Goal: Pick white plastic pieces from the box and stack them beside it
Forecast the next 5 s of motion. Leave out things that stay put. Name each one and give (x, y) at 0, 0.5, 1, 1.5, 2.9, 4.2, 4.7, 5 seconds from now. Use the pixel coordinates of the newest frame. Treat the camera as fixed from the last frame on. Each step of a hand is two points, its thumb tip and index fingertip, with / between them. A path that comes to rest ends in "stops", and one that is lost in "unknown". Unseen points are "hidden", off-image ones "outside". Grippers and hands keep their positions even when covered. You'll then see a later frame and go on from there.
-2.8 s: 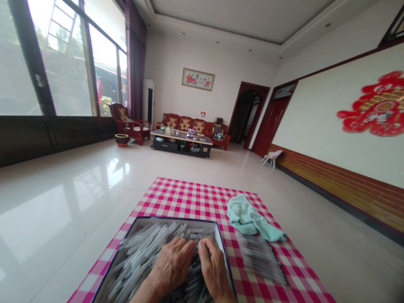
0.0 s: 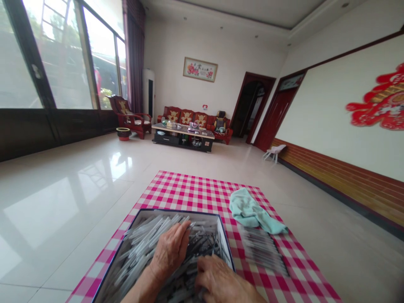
translucent white plastic pen: (186, 222) (194, 225) (197, 229) (195, 233) (198, 230) (263, 247) (261, 284) (264, 274)
left hand: (187, 232)/(192, 223) (189, 235)/(196, 223) (192, 238)/(199, 228) (192, 237)/(193, 243) (193, 236)/(194, 230) stops

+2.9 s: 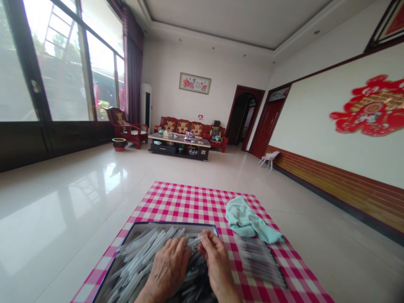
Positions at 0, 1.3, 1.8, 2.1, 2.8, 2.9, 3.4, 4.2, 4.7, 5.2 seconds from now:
translucent white plastic pen: (193, 242) (258, 256) (259, 298) (261, 286) hidden hidden hidden hidden hidden hidden
translucent white plastic pen: hidden hidden hidden hidden hidden hidden hidden (177, 247) (181, 258) (193, 250)
left hand: (187, 248)/(189, 243) (185, 249)/(190, 237) (185, 249)/(190, 239) (184, 250)/(190, 240) (179, 242)/(183, 237) (177, 248)/(181, 245) (174, 261)/(181, 257) (174, 260)/(179, 248) (168, 251)/(174, 248) (187, 258)/(194, 249)
right hand: (202, 235)/(202, 233) (269, 266)/(265, 259) (271, 292)/outside (258, 300)/(246, 294) (258, 262)/(250, 261) (258, 262)/(250, 259) outside (186, 279)/(183, 279) (195, 260)/(191, 257) (198, 258)/(196, 250)

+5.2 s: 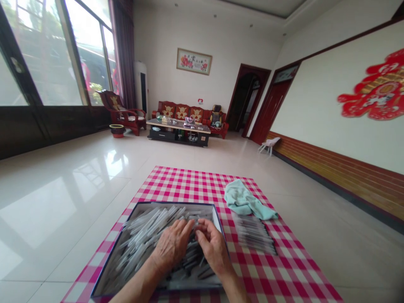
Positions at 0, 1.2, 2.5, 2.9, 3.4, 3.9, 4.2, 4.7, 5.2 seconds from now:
translucent white plastic pen: (194, 225) (189, 219) (191, 222) (188, 220) (182, 212) (182, 211) (182, 211) (189, 224) (190, 226)
thin pen ink refill: (206, 239) (205, 218) (193, 222) hidden hidden hidden hidden hidden hidden
left hand: (188, 231)/(194, 224) (187, 227)/(190, 223) (189, 230)/(193, 224) (186, 227)/(190, 221) (180, 223)/(183, 216) (180, 223)/(183, 216) (179, 221)/(182, 215) (186, 230)/(191, 223) (188, 233)/(193, 231)
right hand: (198, 231)/(196, 225) (223, 213)/(222, 214) (196, 223)/(192, 224) (198, 227)/(194, 227) (168, 281)/(161, 289) (171, 279)/(172, 285) (177, 270)/(166, 274) (195, 227)/(195, 223) (193, 228)/(191, 224)

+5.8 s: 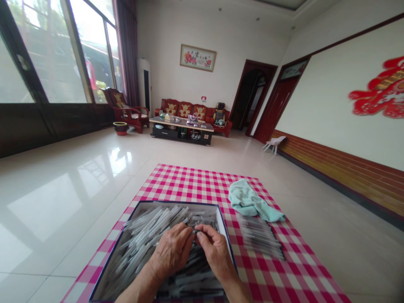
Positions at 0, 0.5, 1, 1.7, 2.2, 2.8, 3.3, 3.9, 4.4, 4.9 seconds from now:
translucent white plastic pen: (193, 231) (194, 233) (196, 234) (196, 235) (196, 235) (195, 235) (196, 214) (176, 213) (179, 209) (182, 213)
left hand: (193, 236)/(193, 241) (194, 238)/(194, 244) (194, 240)/(193, 247) (194, 241)/(194, 248) (195, 242)/(194, 249) (194, 243)/(194, 250) (190, 231)/(192, 228) (181, 216)/(183, 212) (175, 219)/(178, 211) (179, 221)/(183, 214)
right hand: (198, 232)/(194, 228) (200, 229)/(197, 237) (199, 226)/(199, 243) (199, 230)/(199, 248) (198, 229)/(202, 250) (199, 231)/(203, 248) (211, 221)/(205, 238) (184, 248)/(180, 257) unknown

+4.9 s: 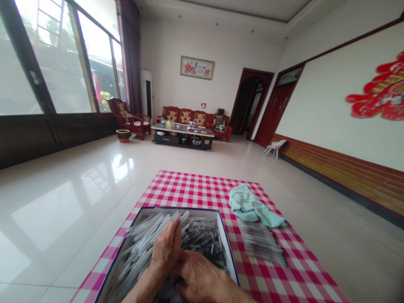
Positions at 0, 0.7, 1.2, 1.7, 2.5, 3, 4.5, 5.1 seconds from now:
translucent white plastic pen: (183, 218) (203, 222) (201, 224) (199, 227) (204, 228) (194, 220) (188, 213) (187, 213)
left hand: (180, 227)/(183, 219) (198, 230)/(203, 222) (197, 230)/(201, 225) (196, 231)/(197, 235) (199, 233)/(204, 229) (192, 227)/(196, 219) (185, 219)/(188, 212) (184, 218)/(188, 212)

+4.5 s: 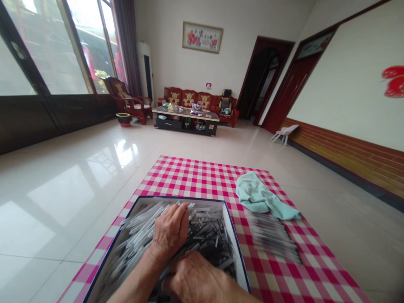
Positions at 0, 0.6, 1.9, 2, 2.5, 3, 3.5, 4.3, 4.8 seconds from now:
translucent white plastic pen: (190, 206) (189, 206) (209, 225) (209, 226) (208, 227) (210, 227) (265, 241) (262, 241) hidden
left hand: (187, 212)/(190, 205) (186, 212)/(190, 204) (203, 231)/(209, 226) (202, 232)/(209, 228) (202, 229)/(202, 239) (205, 232)/(206, 240) (197, 222)/(207, 210) (193, 220)/(202, 211) (197, 222)/(204, 219)
right hand: (163, 293)/(163, 299) (171, 280)/(165, 286) (214, 226)/(213, 220) (214, 226)/(213, 220) (213, 226)/(212, 223) (214, 227)/(213, 225) (296, 236)/(291, 235) (264, 243)/(253, 237) (262, 244)/(254, 238)

